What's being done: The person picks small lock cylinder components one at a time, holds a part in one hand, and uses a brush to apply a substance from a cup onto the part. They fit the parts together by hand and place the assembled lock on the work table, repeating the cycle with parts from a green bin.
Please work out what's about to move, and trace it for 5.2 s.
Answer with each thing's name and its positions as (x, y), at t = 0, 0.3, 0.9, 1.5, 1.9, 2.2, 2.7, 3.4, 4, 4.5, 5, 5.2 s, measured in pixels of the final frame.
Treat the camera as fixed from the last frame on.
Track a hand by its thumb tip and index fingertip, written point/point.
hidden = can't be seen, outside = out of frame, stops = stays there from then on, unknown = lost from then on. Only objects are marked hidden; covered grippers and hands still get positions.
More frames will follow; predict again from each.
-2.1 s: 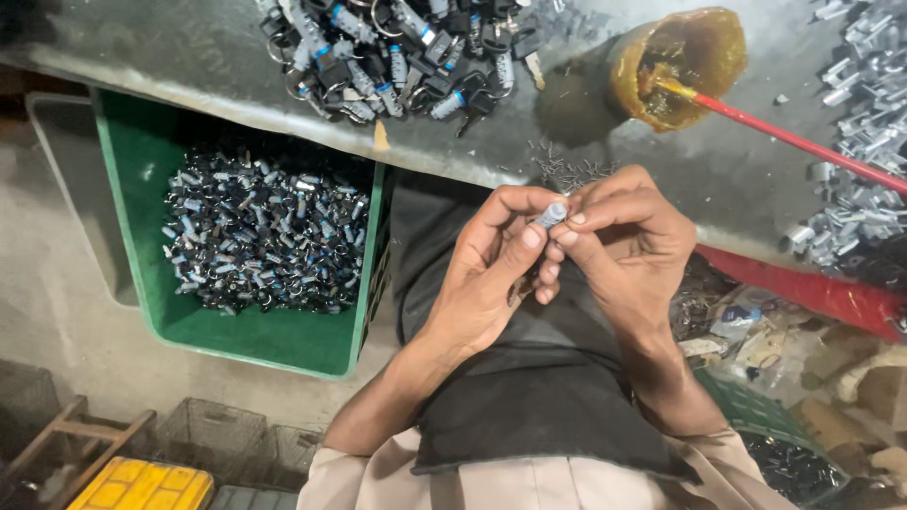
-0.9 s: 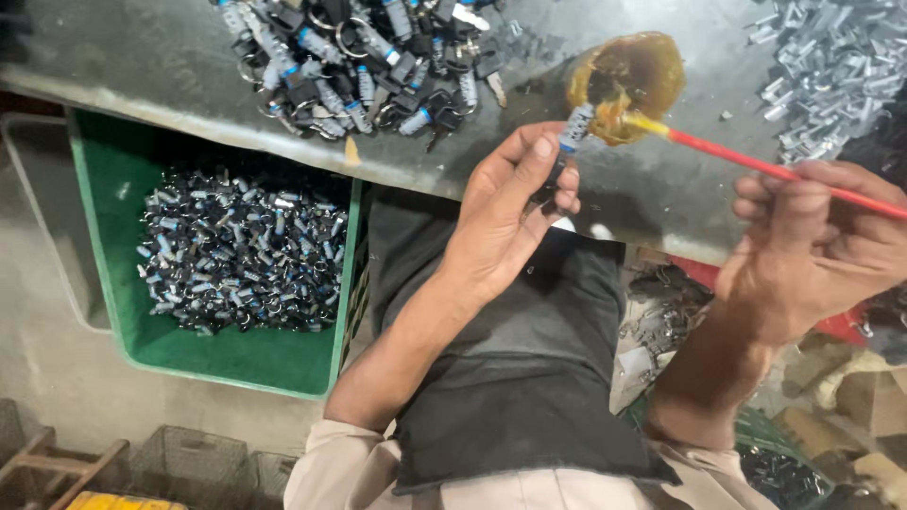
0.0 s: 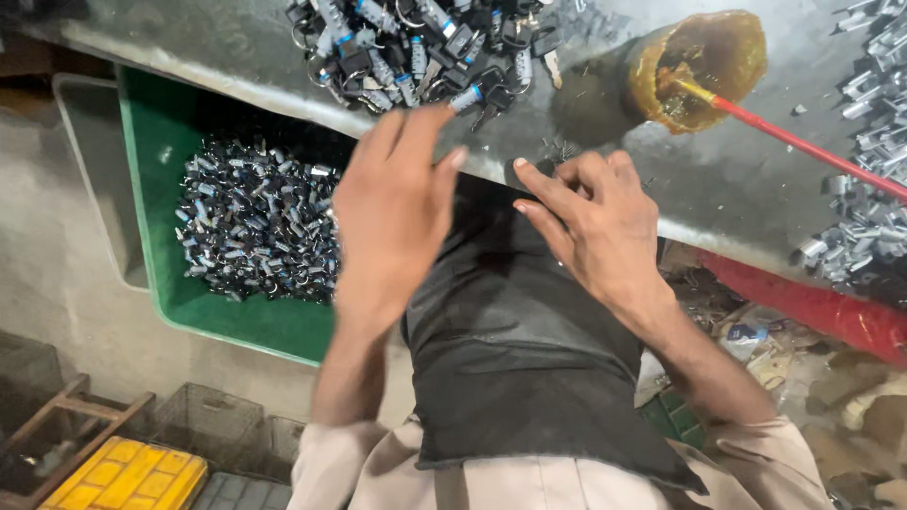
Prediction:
red-handled brush: (801, 144) (801, 144) (801, 144) (801, 144) (804, 148) (835, 144) (813, 119) stops
grey lock cylinder with key: (466, 98) (483, 115) (564, 189) (578, 231) (616, 175) (647, 107) (564, 211) hidden hidden hidden hidden hidden
grey lock cylinder with key: (523, 67) (523, 67) (523, 67) (523, 67) (523, 67) (523, 67) (523, 67) (523, 67) (518, 126) (572, 182) (593, 216) (607, 169)
left hand: (456, 152)/(446, 108) (488, 137)/(474, 110) (539, 192)/(577, 177) (574, 250)/(583, 217) (584, 192)/(600, 170) (610, 126)/(633, 113) (538, 205)/(587, 171) (529, 73)/(493, 42) (501, 137)/(494, 122) (561, 198)/(576, 171) (574, 216)/(603, 198) (580, 191)/(596, 162)
right hand: (527, 209)/(520, 168) (535, 209)/(538, 195) (593, 222)/(610, 212) (589, 245)/(612, 240) (783, 182)/(847, 150) outside/(900, 165) (688, 206)/(692, 172) (522, 192)/(529, 180) (602, 208)/(614, 211) (582, 203)/(608, 197) (624, 223)/(675, 159) (778, 175)/(835, 137)

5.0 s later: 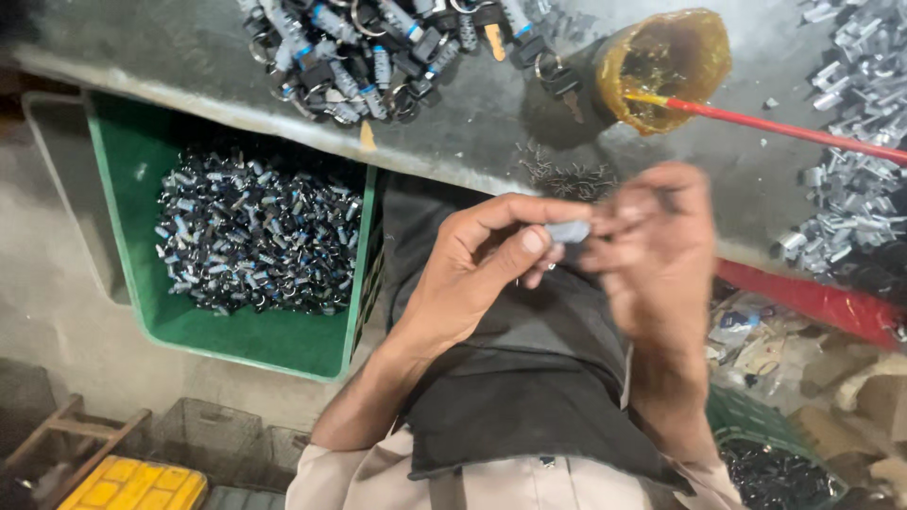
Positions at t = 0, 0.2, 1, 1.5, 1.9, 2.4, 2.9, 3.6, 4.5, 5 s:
grey lock cylinder with key: (565, 232) (576, 185) (525, 194) hidden hidden hidden hidden hidden hidden hidden
grey lock cylinder with key: (516, 17) (516, 17) (516, 17) (516, 17) (503, 104) (486, 217) (496, 207) (494, 180) (495, 187) (516, 212)
left hand: (546, 233)/(576, 213) (550, 208)/(565, 178) (487, 211)/(525, 185) (403, 164)/(404, 128) unknown
right hand: (598, 238)/(647, 170) (747, 185)/(801, 144) (716, 216)/(721, 184) (517, 195)/(520, 151) (516, 206)/(508, 159) (558, 230)/(574, 220) (539, 224)/(547, 215) (534, 197)/(542, 188) (535, 203)/(548, 197) (533, 220)/(550, 213)

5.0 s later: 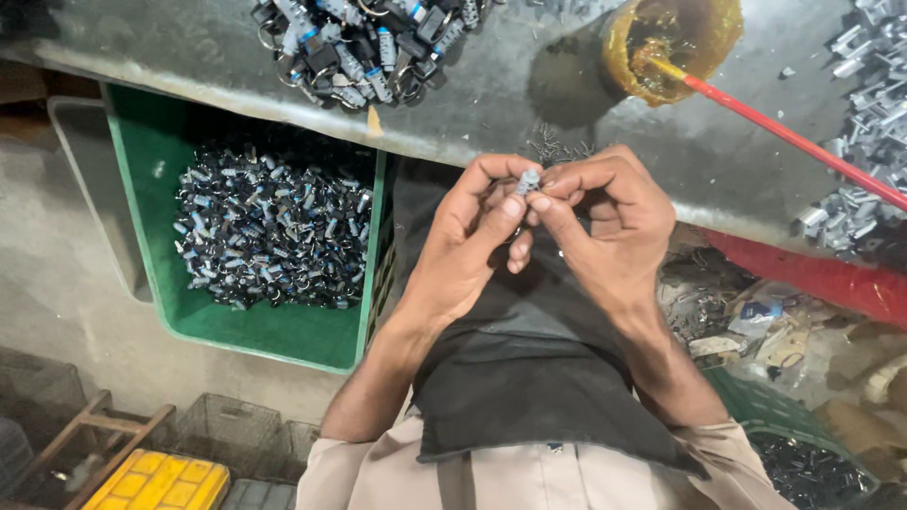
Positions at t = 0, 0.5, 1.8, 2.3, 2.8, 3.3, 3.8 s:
grey lock cylinder with key: (526, 184) (556, 206) hidden hidden hidden hidden hidden
grey lock cylinder with key: hidden hidden hidden hidden (522, 162) (545, 196) (550, 206)
left hand: (518, 200)/(530, 176) (535, 210)/(556, 187) (282, 203)/(267, 200) (514, 5)/outside (500, 169)/(530, 157) (538, 217)/(558, 182) (543, 221)/(563, 190)
right hand: (543, 197)/(561, 189) (599, 214)/(635, 153) (496, 185)/(488, 131) (510, 198)/(518, 188) (577, 195)/(595, 193) (566, 208)/(582, 200) (567, 217)/(589, 213)

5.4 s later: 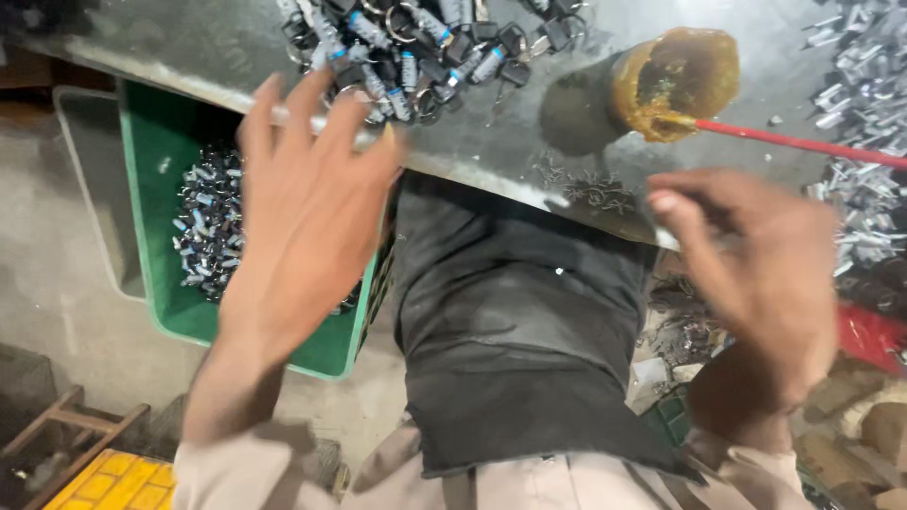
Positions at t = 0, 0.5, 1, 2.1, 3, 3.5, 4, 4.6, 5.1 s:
red-handled brush: (787, 140) (787, 140) (787, 140) (787, 140) (787, 140) (808, 169) (836, 172) (667, 133) (667, 133)
grey lock cylinder with key: hidden hidden hidden (572, 60) (554, 229) (609, 166) (615, 133) (416, 288) hidden
right hand: (659, 199)/(661, 177) (535, 191)/(541, 153) (516, 211)/(518, 202) (604, 239)/(612, 242) (561, 245)/(585, 244) (780, 168)/(883, 130) (815, 177)/(834, 167) (699, 231)/(697, 205) (621, 439)/(579, 332)

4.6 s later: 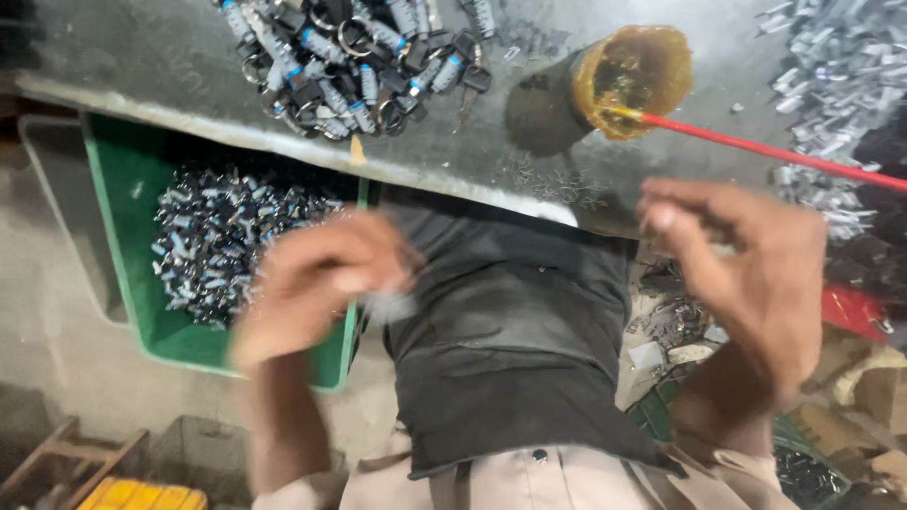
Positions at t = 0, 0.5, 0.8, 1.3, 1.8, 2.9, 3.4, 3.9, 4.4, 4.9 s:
grey lock cylinder with key: hidden hidden hidden hidden hidden hidden (477, 172) (513, 232) (518, 237) (567, 153)
left hand: (402, 265)/(416, 263) (553, 262)/(546, 241) (528, 283)/(517, 289) (448, 264)/(414, 244) (499, 386)/(549, 322) unknown
right hand: (671, 224)/(668, 198) (599, 446)/(555, 337) (541, 351)/(548, 313) (438, 315)/(442, 267) (419, 335)/(423, 262) (487, 222)/(486, 163) (518, 235)/(524, 226) (524, 244)/(543, 242) (530, 252)/(554, 234) (786, 178)/(811, 156)

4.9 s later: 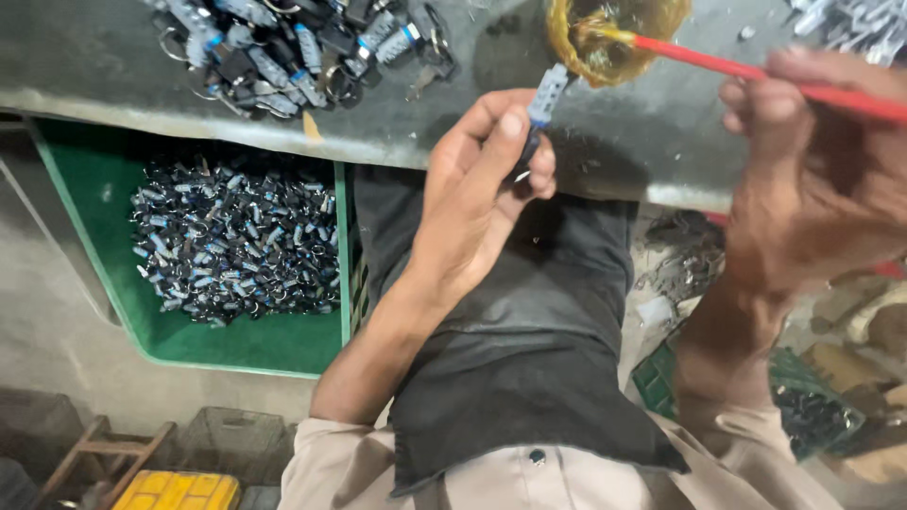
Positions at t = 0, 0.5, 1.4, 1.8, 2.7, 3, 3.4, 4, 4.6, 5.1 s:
red-handled brush: (758, 76) (754, 61) (731, 49) (731, 49) (731, 49) (731, 49) (731, 49) (731, 49) (773, 62) (804, 88)
grey lock cylinder with key: (398, 42) (398, 42) (398, 42) (398, 42) (397, 68) (492, 180) (512, 189) (518, 195) (538, 113) (568, 81)
left hand: (510, 119)/(537, 115) (509, 115)/(554, 103) (566, 227)/(576, 208) (502, 229)/(496, 227) (405, 81)/(388, 65) (465, 175)/(502, 166) (496, 206)/(519, 181) (500, 206)/(527, 179) (509, 133)/(526, 111) (524, 103)/(556, 87)
right hand: (809, 102)/(839, 72) (806, 102)/(804, 74) (602, 231)/(618, 218) (529, 230)/(542, 215) (537, 193)/(555, 187) (522, 201)/(545, 194) (528, 202)/(547, 198) (532, 210)/(555, 204) (747, 89)/(820, 60) (869, 103)/(858, 99)

